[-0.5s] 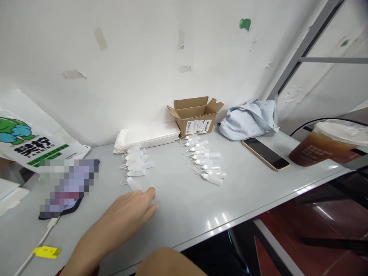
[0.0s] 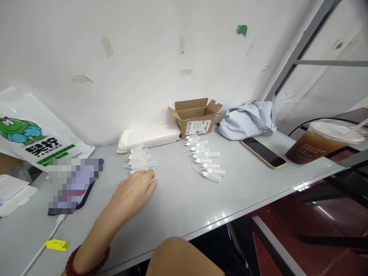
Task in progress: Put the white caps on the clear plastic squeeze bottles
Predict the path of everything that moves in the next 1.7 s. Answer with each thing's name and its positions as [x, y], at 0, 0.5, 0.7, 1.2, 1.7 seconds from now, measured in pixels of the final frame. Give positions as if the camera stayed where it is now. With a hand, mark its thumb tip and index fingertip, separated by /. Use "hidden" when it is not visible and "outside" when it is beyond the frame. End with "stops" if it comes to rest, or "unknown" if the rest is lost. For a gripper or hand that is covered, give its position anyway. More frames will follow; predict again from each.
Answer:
clear squeeze bottle with white cap: [212, 177] [212, 176] [212, 175] [201, 182] [187, 160]
left hand: [154, 179]/[153, 185] [174, 178]/[176, 180] [178, 179]/[181, 180] [178, 175]/[181, 176] [163, 157]/[172, 161]

